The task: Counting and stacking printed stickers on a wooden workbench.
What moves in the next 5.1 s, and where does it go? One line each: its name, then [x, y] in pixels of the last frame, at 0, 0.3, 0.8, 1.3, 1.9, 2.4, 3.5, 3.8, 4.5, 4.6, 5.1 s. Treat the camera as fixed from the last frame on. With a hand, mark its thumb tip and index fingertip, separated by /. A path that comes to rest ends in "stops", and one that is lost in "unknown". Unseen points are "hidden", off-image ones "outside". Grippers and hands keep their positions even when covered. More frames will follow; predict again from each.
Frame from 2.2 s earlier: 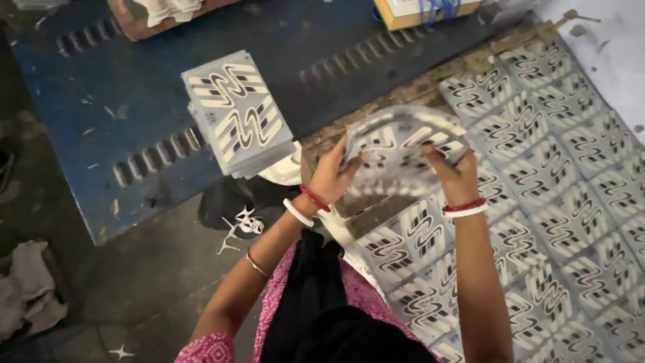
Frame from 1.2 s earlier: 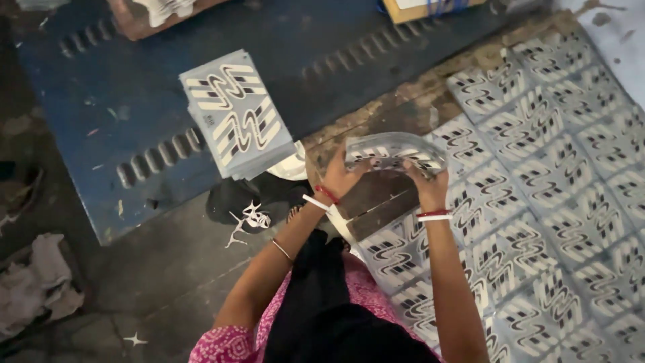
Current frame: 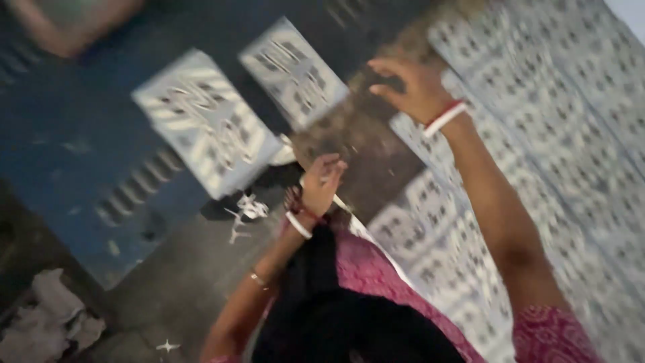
stack of printed sticker sheets: [463, 268] [463, 268] [463, 268] [471, 267] [424, 221] [439, 214] [506, 309] [631, 356] [531, 333] [525, 315] [551, 356]
left hand: [341, 166]/[338, 158] [403, 230]/[396, 190] [403, 234]/[399, 194] [370, 232]/[361, 222] [354, 221]/[356, 218] [371, 221]/[379, 227] [433, 311]/[440, 308] [421, 316]/[424, 316] [416, 320]/[420, 316] [411, 321]/[415, 319] [374, 344]/[378, 338]
right hand: [375, 92]/[375, 64] [474, 236]/[488, 224] [429, 309]/[443, 284] [481, 296]/[481, 286] [395, 256]/[395, 236] [443, 235]/[451, 221] [489, 335]/[497, 324] outside [490, 348]/[499, 333] [510, 343]/[519, 328] outside/[534, 356]

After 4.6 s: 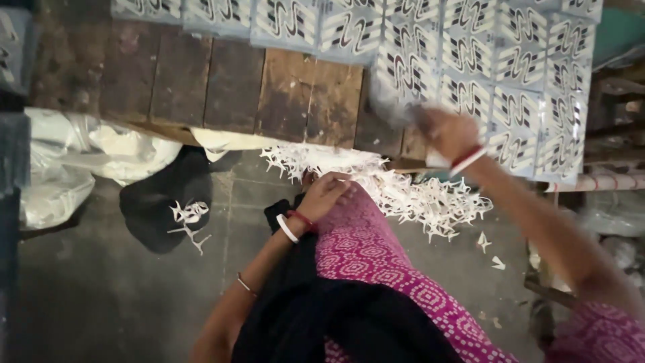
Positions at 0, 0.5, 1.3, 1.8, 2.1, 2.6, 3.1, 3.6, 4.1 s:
stack of printed sticker sheets: [401, 93] [447, 106] [575, 66] [480, 115] [478, 117] [474, 126] [476, 125] [479, 152] [549, 96]
thin bundle of printed sticker sheets: [562, 136] [562, 136] [562, 136] [562, 136] [521, 133] [591, 138] hidden hidden hidden
left hand: [345, 184]/[350, 180] [339, 227]/[341, 221] [400, 199]/[405, 197] [447, 156]/[437, 159] [444, 155]/[436, 159] [438, 162]/[434, 163] [447, 163]/[431, 159] [445, 185]/[432, 175] [446, 193]/[442, 184]
right hand: [420, 128]/[420, 111] [457, 139]/[447, 122] [600, 50]/[614, 34] [513, 160]/[531, 129] [532, 140]/[530, 143] [607, 145]/[619, 139] [496, 149]/[507, 148] [495, 155]/[472, 155] [530, 116]/[565, 76]

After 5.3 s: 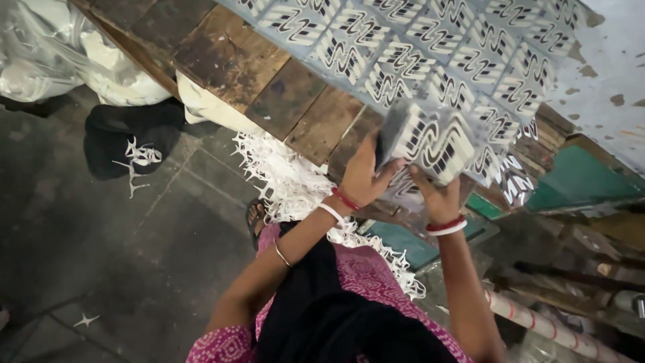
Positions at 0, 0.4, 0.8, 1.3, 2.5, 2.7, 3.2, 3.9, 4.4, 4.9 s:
stack of printed sticker sheets: [428, 141] [413, 153] [426, 162] [244, 144] outside stops
stack of printed sticker sheets: hidden hidden hidden outside outside outside outside outside outside [258, 35]
left hand: [401, 162]/[382, 125] [396, 177]/[376, 127] [389, 191]/[368, 159] [216, 174]/[204, 162] [113, 152]/[111, 140] [136, 128]/[132, 112] [191, 30]/outside [187, 7]/outside outside [196, 10]/outside
right hand: [413, 171]/[425, 150] [424, 174]/[433, 165] [413, 180]/[420, 175] [250, 162]/[257, 144] [120, 40]/outside [207, 78]/[210, 24] [220, 87]/[218, 51] [243, 86]/[232, 71] [250, 91]/[238, 73] [247, 92]/[242, 79]

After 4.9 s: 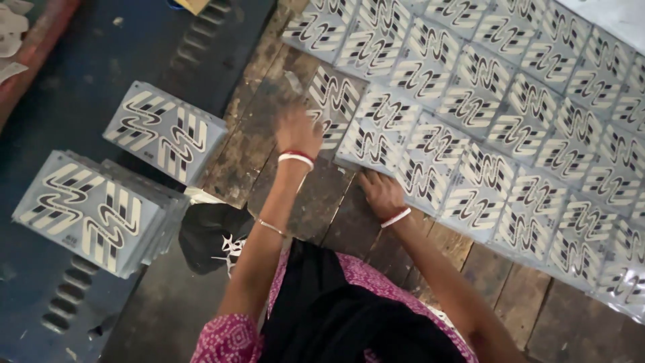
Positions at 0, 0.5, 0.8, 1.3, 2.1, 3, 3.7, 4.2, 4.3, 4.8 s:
stack of printed sticker sheets: [378, 129] [378, 129] [378, 129] [378, 129] [380, 132] [376, 133] [375, 132] [345, 169] [345, 176] [328, 188]
clear printed sticker sheet: [333, 106] [319, 114] [326, 112] hidden hidden hidden hidden hidden hidden hidden
left hand: [324, 126]/[312, 117] [299, 133]/[295, 128] [294, 137]/[289, 117] [352, 143]/[344, 137] [362, 143]/[349, 146] [363, 143]/[356, 131] [363, 139]/[354, 130] [337, 177]/[331, 166] [335, 185]/[328, 170] [319, 202]/[311, 187]
right hand: [367, 185]/[362, 175] [366, 192]/[358, 179] [367, 192]/[357, 182] [368, 193]/[359, 181] [373, 189]/[365, 178] [392, 207]/[405, 186] [427, 208]/[427, 176] [419, 210]/[432, 181] [424, 208]/[426, 176] [453, 183]/[450, 166]

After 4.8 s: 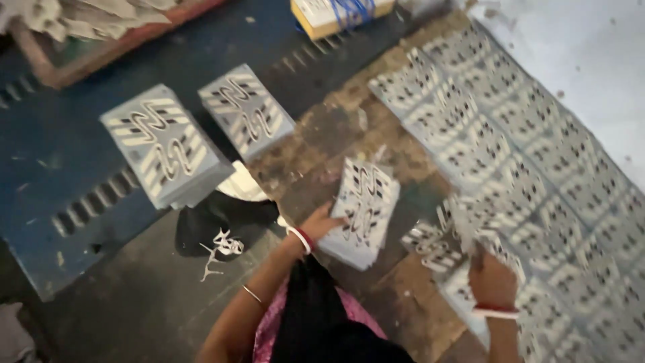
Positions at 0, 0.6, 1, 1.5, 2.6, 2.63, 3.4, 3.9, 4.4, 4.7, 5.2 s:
stack of printed sticker sheets: [361, 212] [368, 202] [370, 204] [372, 204] [374, 203] [374, 204] [379, 204] [372, 205] [377, 204] [382, 204] [403, 239]
clear printed sticker sheet: [435, 240] [435, 240] [435, 240] [435, 240] [435, 240] [435, 240] [435, 240] [473, 217] hidden hidden hidden
left hand: [347, 220]/[344, 204] [339, 192]/[348, 200] [344, 203]/[339, 200] [345, 200]/[346, 202] [344, 197]/[349, 201] [342, 196]/[349, 202] [357, 223]/[353, 208] [351, 217]/[349, 205] [352, 208]/[350, 199] [358, 205]/[355, 186] [375, 241]/[377, 223]
right hand: [476, 261]/[479, 245] [352, 278]/[357, 236] [402, 212]/[415, 199] [398, 222]/[408, 212] [433, 220]/[428, 226] [424, 218]/[419, 223] [425, 259]/[445, 238] [434, 257]/[437, 239] [376, 260]/[391, 243] [448, 289]/[477, 267] [448, 283]/[452, 273]

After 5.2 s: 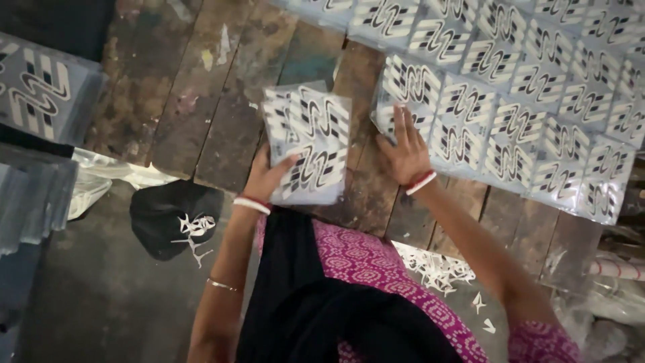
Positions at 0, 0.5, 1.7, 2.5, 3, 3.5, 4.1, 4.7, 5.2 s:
stack of printed sticker sheets: [306, 143] [305, 152] [366, 144] [382, 145] [384, 147] [385, 149] [382, 149] [367, 142] [377, 131]
thin bundle of printed sticker sheets: [407, 99] [335, 120] hidden hidden hidden hidden hidden hidden hidden
thin bundle of printed sticker sheets: [463, 123] [463, 123] [493, 109] hidden hidden hidden hidden hidden hidden
left hand: [295, 158]/[287, 138] [255, 141]/[285, 139] [353, 145]/[348, 130] [353, 134]/[353, 129] [352, 137]/[355, 137] [352, 139]/[354, 138] [357, 135]/[371, 145] [362, 146]/[348, 121] [371, 135]/[357, 115]
right hand: [382, 147]/[379, 136] [321, 190]/[305, 166] [461, 155]/[462, 131] [389, 195]/[422, 170] [402, 189]/[418, 184] [419, 190]/[427, 186] [416, 132]/[407, 132] [525, 186]/[532, 181] [553, 177]/[569, 184]

